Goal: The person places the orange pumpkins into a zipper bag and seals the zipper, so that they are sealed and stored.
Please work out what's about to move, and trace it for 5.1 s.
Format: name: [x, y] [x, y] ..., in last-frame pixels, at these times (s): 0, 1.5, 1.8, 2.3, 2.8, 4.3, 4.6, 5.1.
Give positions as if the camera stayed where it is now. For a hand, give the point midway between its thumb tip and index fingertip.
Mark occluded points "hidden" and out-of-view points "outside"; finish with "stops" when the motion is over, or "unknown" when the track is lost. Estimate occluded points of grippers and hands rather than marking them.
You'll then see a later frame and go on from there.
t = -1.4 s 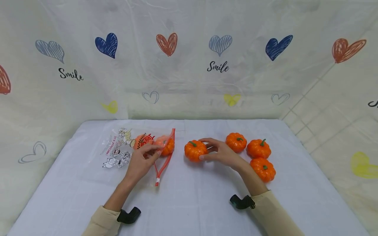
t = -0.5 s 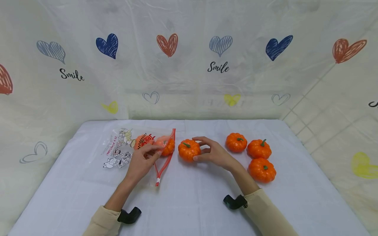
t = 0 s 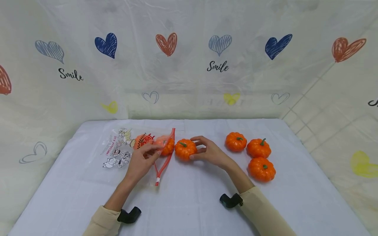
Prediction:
small orange pumpkin: [185, 150] [176, 151] [175, 150] [172, 149] [171, 148] [165, 145] stops
small orange pumpkin: [164, 146] [157, 144] [157, 144] [154, 143] [152, 142] [146, 138] stops
small orange pumpkin: [144, 143] [136, 144] [135, 144] [131, 143] [130, 144] [126, 146] stops
right hand: [195, 149] [186, 150] [185, 149] [182, 148] [180, 147] stops

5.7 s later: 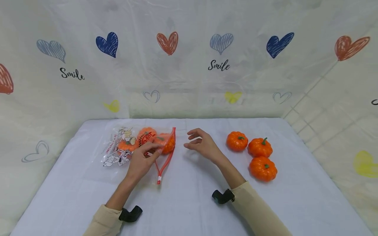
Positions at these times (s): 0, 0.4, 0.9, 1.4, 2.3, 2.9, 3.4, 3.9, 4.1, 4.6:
small orange pumpkin: [237, 141] [237, 141] [237, 141] [237, 141] [237, 141] [237, 141] [237, 144] [233, 145] [233, 145] [225, 147]
right hand: [191, 140] [197, 138] [207, 136] [217, 133] [232, 130] [242, 131] [247, 133] [242, 137] [241, 138] [234, 143]

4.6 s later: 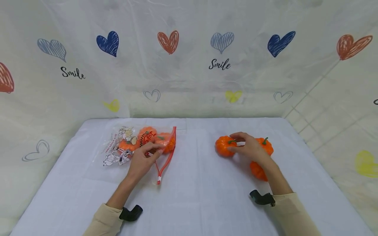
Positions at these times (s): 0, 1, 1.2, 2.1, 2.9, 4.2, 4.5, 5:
small orange pumpkin: [226, 146] [216, 149] [215, 149] [206, 148] [192, 153] [173, 159] [171, 161] [167, 163]
right hand: [234, 143] [225, 148] [223, 148] [215, 147] [201, 151] [183, 157] [180, 159] [177, 161]

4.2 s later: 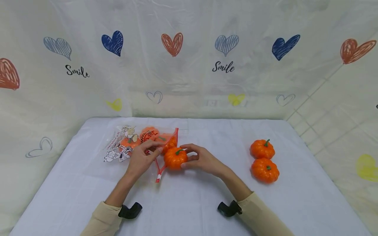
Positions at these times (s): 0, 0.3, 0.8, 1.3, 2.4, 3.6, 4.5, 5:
small orange pumpkin: [175, 159] [173, 161] [170, 163] [168, 163] [163, 161] stops
right hand: [185, 157] [182, 159] [179, 161] [178, 162] [172, 159] [198, 150] [218, 148] [230, 148]

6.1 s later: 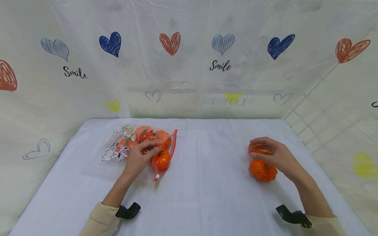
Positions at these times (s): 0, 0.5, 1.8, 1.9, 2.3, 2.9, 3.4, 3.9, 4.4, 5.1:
small orange pumpkin: [263, 169] [263, 169] [263, 169] [265, 170] [261, 171] [254, 169] [247, 165] [240, 159] [230, 158] [215, 160]
right hand: [256, 149] [266, 153] [276, 164] [276, 166] [272, 169] [265, 167] [257, 164] [251, 158] [241, 157] [225, 159]

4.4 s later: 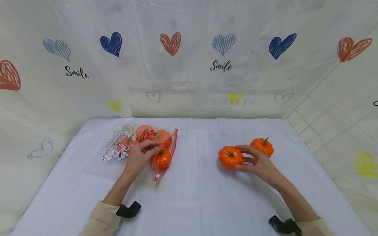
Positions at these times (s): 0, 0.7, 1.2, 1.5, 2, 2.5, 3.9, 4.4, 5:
small orange pumpkin: [162, 159] [162, 159] [162, 159] [162, 159] [162, 159] [162, 159] [152, 153] [149, 151] [147, 151]
small orange pumpkin: [230, 157] [216, 159] [205, 160] [199, 160] [191, 160] [185, 161] [170, 162] [167, 161] [163, 160]
right hand: [241, 157] [226, 159] [215, 160] [209, 160] [201, 159] [194, 159] [179, 160] [175, 159] [171, 159]

